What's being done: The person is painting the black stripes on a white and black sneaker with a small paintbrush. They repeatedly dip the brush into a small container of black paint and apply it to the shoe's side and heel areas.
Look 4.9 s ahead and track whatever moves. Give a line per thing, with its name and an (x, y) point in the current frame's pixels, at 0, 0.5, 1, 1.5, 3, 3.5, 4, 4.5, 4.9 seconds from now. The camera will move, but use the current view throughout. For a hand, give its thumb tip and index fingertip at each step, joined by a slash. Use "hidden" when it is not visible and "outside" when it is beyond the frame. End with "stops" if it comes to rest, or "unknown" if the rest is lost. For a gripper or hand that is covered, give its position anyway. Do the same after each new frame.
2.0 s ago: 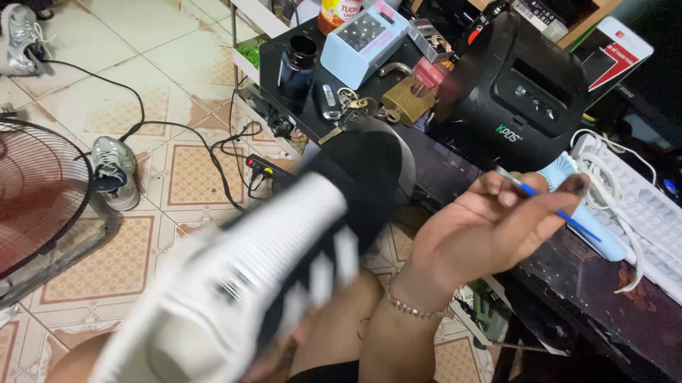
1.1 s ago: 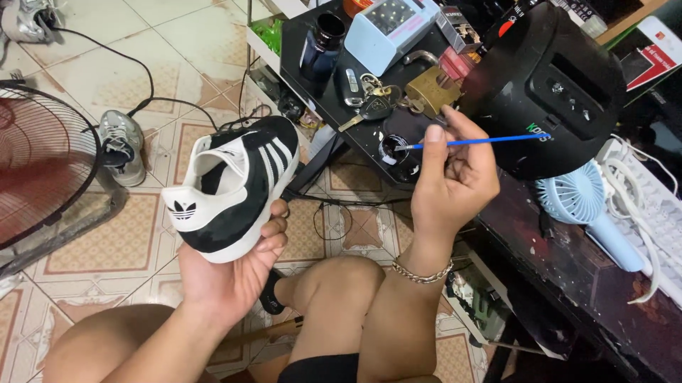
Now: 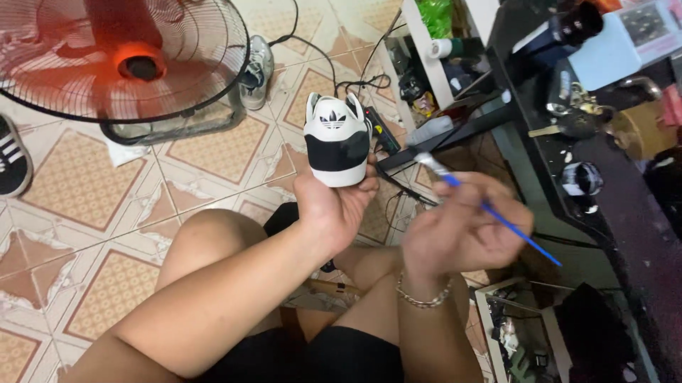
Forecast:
black and white striped sneaker: (339, 138) (320, 145) (322, 147) (323, 148) hidden (332, 149) (347, 159) (353, 162) (358, 164)
small blue paintbrush: (486, 209) (409, 217) (408, 217) (409, 219) (458, 258) outside (665, 204) (660, 201) (670, 209)
left hand: (328, 152)/(357, 145) (304, 155)/(323, 144) (306, 155)/(323, 142) (306, 156)/(326, 146) (404, 131)/(451, 147) (321, 158)/(353, 146) (330, 167)/(366, 155) (339, 172)/(373, 163) (340, 170)/(377, 164)
right hand: (478, 184)/(487, 196) (383, 194)/(411, 200) (378, 190)/(403, 197) (378, 192)/(403, 199) (665, 226)/outside outside (629, 175)/outside (622, 173)/(678, 156) (638, 177)/outside

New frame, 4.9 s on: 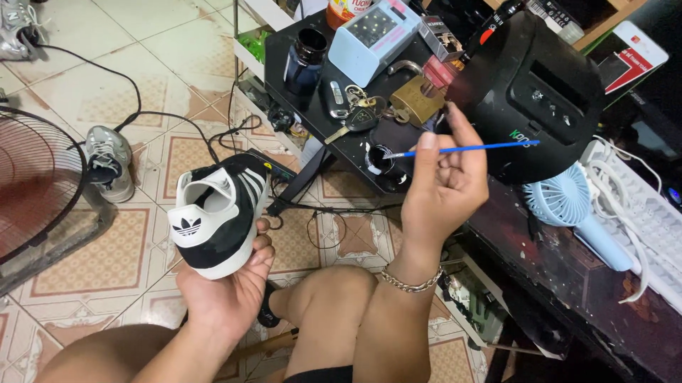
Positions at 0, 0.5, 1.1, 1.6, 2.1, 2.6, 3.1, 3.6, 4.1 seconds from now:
small blue paintbrush: (460, 149) (484, 173) (287, 253) (278, 250) (279, 256) (275, 254) (279, 254) (356, 228) (457, 164)
right hand: (428, 134)/(455, 108) (469, 146)/(487, 138) (264, 244)/(284, 231) (252, 241)/(269, 227) (249, 245)/(263, 231) (247, 243)/(259, 232) (254, 241)/(268, 232) (341, 214)/(372, 190) (432, 148)/(455, 129)

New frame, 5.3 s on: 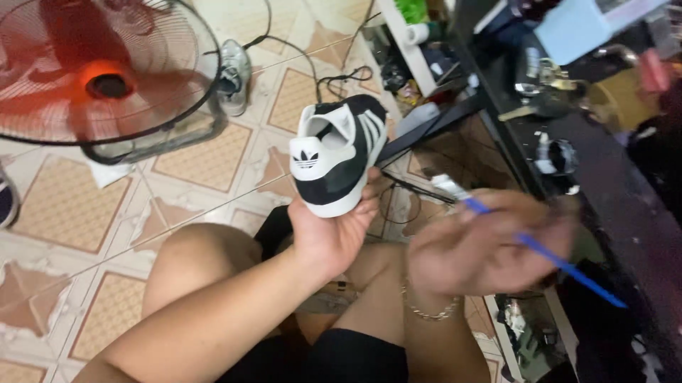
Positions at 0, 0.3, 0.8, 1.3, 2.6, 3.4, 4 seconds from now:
small blue paintbrush: (527, 240) (419, 242) (415, 232) (416, 240) (419, 235) (669, 208) (633, 183)
right hand: (511, 215)/(571, 200) (395, 218)/(398, 207) (388, 212)/(405, 195) (385, 215)/(406, 199) (393, 213)/(414, 202) (651, 177)/outside (594, 151)/(629, 135)

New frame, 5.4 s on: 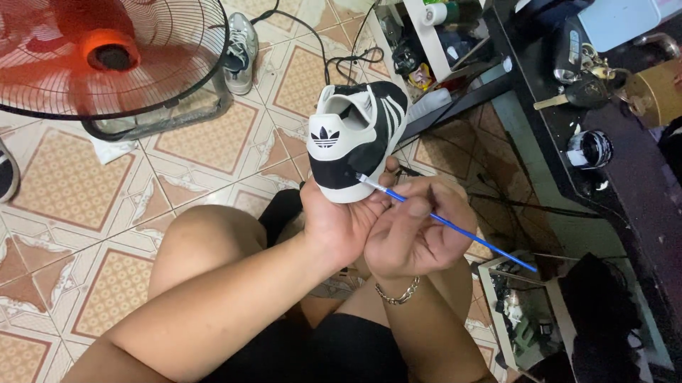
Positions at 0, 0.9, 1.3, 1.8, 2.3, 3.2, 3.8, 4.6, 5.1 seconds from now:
black and white striped sneaker: (354, 139) (352, 139) (353, 137) (336, 139) (339, 140) (340, 143) (363, 137) stops
small blue paintbrush: (443, 221) (444, 231) (448, 231) (666, 250) (651, 188) (669, 205) (452, 225) stops
left hand: (335, 153)/(372, 142) (336, 153)/(372, 139) (335, 151)/(374, 139) (328, 155)/(367, 143) (332, 153)/(369, 141) (334, 157)/(371, 145) (341, 154)/(382, 147) stops
right hand: (417, 198)/(440, 184) (410, 203)/(424, 188) (416, 204)/(427, 191) (669, 217)/outside (621, 150)/(653, 138) (669, 170)/outside (429, 208)/(449, 195) (422, 202)/(439, 190) (422, 199)/(437, 190)

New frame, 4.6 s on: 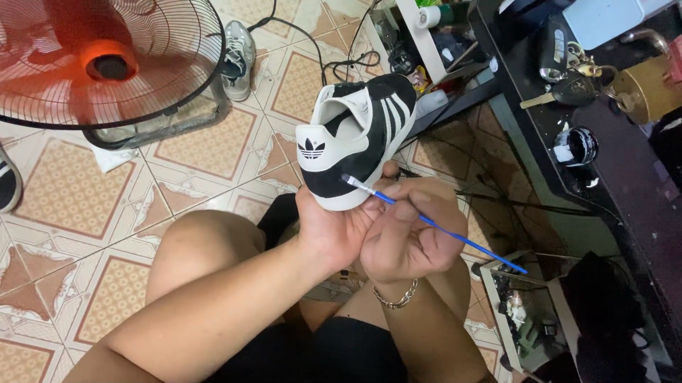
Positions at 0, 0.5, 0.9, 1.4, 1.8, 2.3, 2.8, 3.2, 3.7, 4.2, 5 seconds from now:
black and white striped sneaker: (354, 140) (355, 140) (354, 139) (354, 140) (351, 145) (339, 147) (342, 147) (342, 147) (345, 150) (363, 145) (364, 136)
small blue paintbrush: (434, 223) (433, 223) (431, 218) (439, 219) (461, 233) (665, 205) (648, 181) (655, 185) (654, 189) (545, 236) (441, 234)
left hand: (330, 157)/(372, 146) (331, 157)/(373, 149) (331, 157)/(372, 150) (330, 158)/(373, 153) (330, 157)/(369, 152) (331, 158)/(371, 152) (332, 162)/(369, 151) (330, 163)/(371, 151) (330, 164)/(371, 155) (343, 159)/(385, 155) (336, 156)/(385, 151)
right hand: (406, 203)/(422, 191) (405, 200)/(420, 190) (407, 197)/(424, 183) (412, 190)/(429, 181) (441, 205)/(457, 197) (646, 169)/outside (613, 145)/(649, 130) (623, 145)/(656, 134) (622, 150)/(655, 139) (547, 214)/(551, 200) (418, 210)/(438, 198)

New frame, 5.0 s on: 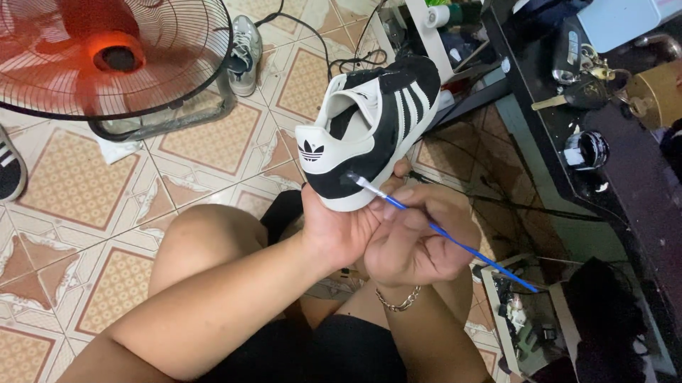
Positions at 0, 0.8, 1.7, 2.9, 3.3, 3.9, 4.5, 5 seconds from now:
black and white striped sneaker: (367, 132) (365, 133) (365, 135) (360, 142) (361, 146) (370, 134) stops
small blue paintbrush: (441, 232) (435, 234) (443, 234) (666, 194) outside (452, 246) (452, 242) (449, 249)
right hand: (418, 207)/(439, 196) (411, 209)/(428, 201) (420, 214)/(437, 201) (635, 156)/(674, 143) outside (426, 220)/(448, 212) (419, 212)/(444, 205) (421, 216)/(441, 212)

